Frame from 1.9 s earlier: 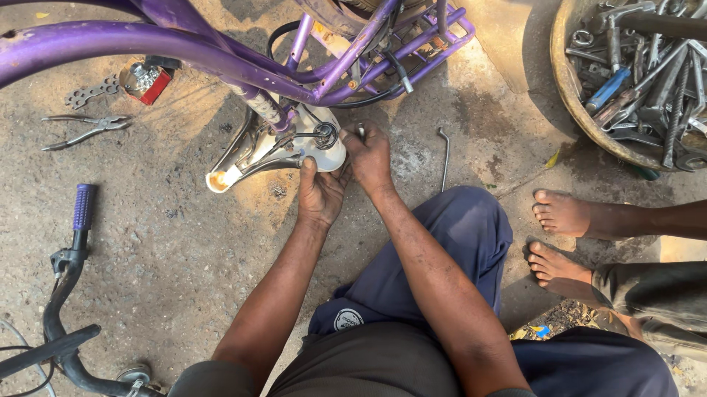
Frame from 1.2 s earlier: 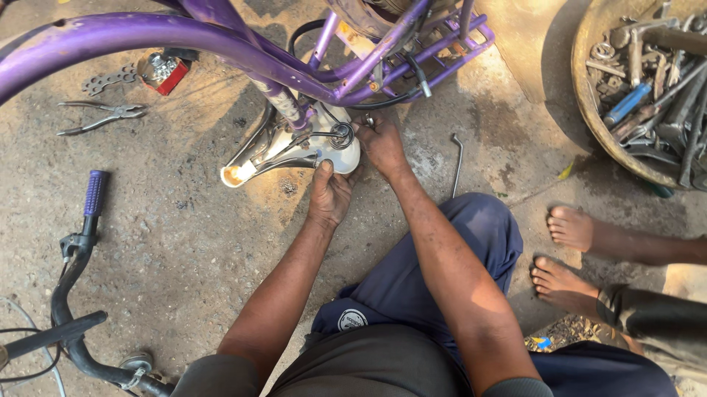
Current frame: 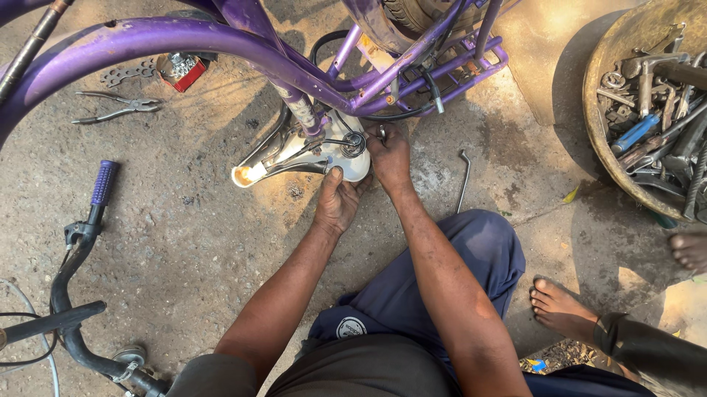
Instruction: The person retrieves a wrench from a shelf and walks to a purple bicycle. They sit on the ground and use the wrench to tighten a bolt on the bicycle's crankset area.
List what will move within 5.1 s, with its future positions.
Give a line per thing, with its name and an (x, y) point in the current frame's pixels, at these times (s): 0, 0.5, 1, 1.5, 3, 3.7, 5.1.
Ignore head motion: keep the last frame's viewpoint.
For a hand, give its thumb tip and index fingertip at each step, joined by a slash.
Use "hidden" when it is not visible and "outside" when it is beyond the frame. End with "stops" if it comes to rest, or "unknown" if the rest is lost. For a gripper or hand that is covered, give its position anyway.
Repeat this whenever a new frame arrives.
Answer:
small metal wrench: (382, 132) (385, 136) (389, 134) (418, 153) (394, 143) (382, 172) (385, 153)
left hand: (335, 170)/(353, 151) (334, 169)/(352, 149) (338, 154)/(349, 145) (338, 149)/(352, 145) (331, 162)/(360, 145) (338, 169)/(358, 150) (339, 166)/(359, 145)
right hand: (364, 131)/(365, 133) (366, 135)/(369, 133) (365, 126)/(361, 125) (398, 135)/(401, 141) (376, 144)/(380, 146) (367, 167)/(373, 167) (381, 161)/(386, 153)

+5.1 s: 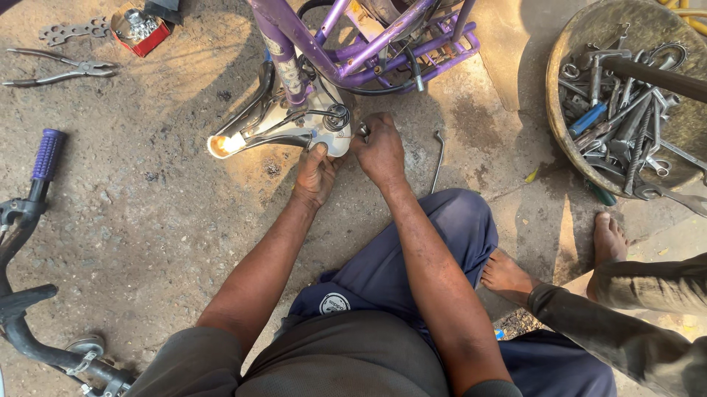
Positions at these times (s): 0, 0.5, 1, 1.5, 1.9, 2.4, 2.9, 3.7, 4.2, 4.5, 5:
small metal wrench: (363, 130) (366, 128) (383, 133) (384, 118) (371, 112) (378, 107) (381, 108) (388, 110) (382, 117) (383, 118) (385, 123)
right hand: (359, 138)/(364, 130) (363, 134)/(367, 124) (360, 129)/(360, 127) (362, 120)/(366, 117) (360, 120)/(369, 113) (360, 114)/(367, 109) (360, 116)/(364, 113) (366, 114)/(370, 113) (359, 118)/(361, 118) stops

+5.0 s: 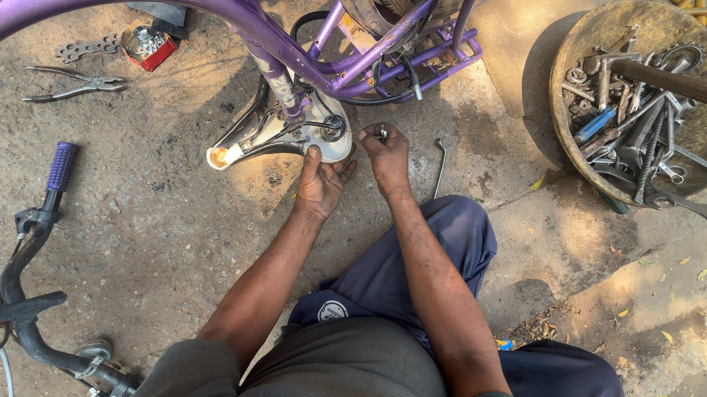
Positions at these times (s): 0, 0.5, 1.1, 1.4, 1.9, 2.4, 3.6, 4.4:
small metal wrench: (383, 133) (379, 137) (372, 140) (370, 139) (380, 142) (377, 141) (371, 141) (368, 146)
left hand: (310, 148)/(335, 131) (309, 148)/(332, 133) (307, 147)/(334, 133) (305, 145)/(333, 132) (304, 145)/(333, 132) (302, 149)/(328, 134) (294, 150)/(325, 133) (288, 149)/(320, 133)
right hand: (360, 133)/(362, 132) (359, 135)/(362, 135) (356, 139)/(360, 139) (354, 139)/(360, 137) (359, 137)/(360, 138) (358, 136)/(359, 137) (352, 135)/(355, 136) (352, 143)/(350, 144)

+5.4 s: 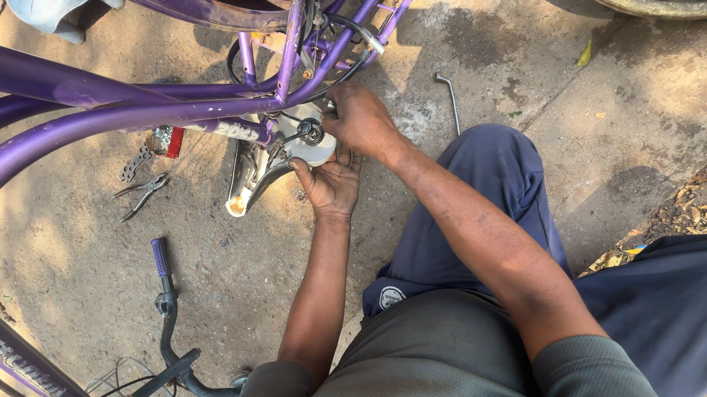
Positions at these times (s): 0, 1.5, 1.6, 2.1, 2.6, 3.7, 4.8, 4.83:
small metal wrench: (330, 106) (366, 107) (358, 109) (353, 107) (351, 113) (344, 127) (333, 129) (332, 129)
right hand: (328, 119)/(333, 112) (348, 107)/(348, 108) (340, 108)/(339, 108) (339, 113)/(340, 113) (336, 122)/(342, 123) (330, 129)/(337, 130) (331, 138)/(337, 130) (329, 137)/(336, 128)

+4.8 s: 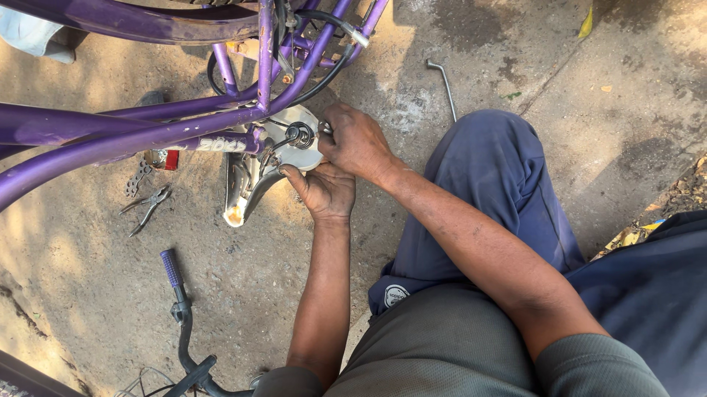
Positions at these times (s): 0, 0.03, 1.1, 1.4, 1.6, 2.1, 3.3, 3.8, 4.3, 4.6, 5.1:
small metal wrench: (326, 129) (324, 129) (322, 134) (324, 131) (344, 119) (339, 118) (345, 108) (339, 107) (337, 115) stops
right hand: (324, 138)/(330, 129) (323, 137)/(328, 127) (318, 142)/(327, 122) (321, 137)/(328, 123) (332, 123)/(338, 120) (319, 115)/(319, 118) (334, 118)/(339, 114) (331, 118)/(339, 115) (327, 122)/(330, 120) (329, 120)/(331, 116) (331, 123)/(337, 121)

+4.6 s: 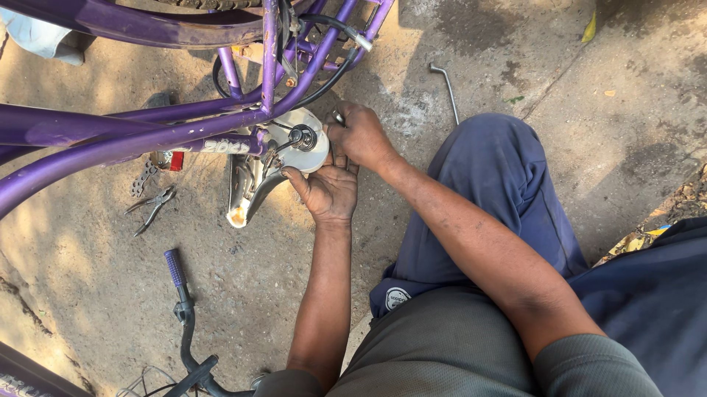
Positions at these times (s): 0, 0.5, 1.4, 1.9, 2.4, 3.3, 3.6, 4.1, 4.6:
small metal wrench: (338, 117) (343, 116) (347, 115) (334, 116) (343, 112) (361, 103) (364, 104) (337, 109) (326, 113)
right hand: (331, 124)/(333, 120) (332, 127)/(339, 124) (339, 123)/(343, 122) (331, 122)/(338, 113) (326, 125)/(328, 110) (335, 106)/(336, 104) (339, 110)/(343, 109) (327, 120)/(333, 109) (319, 122)/(320, 108)

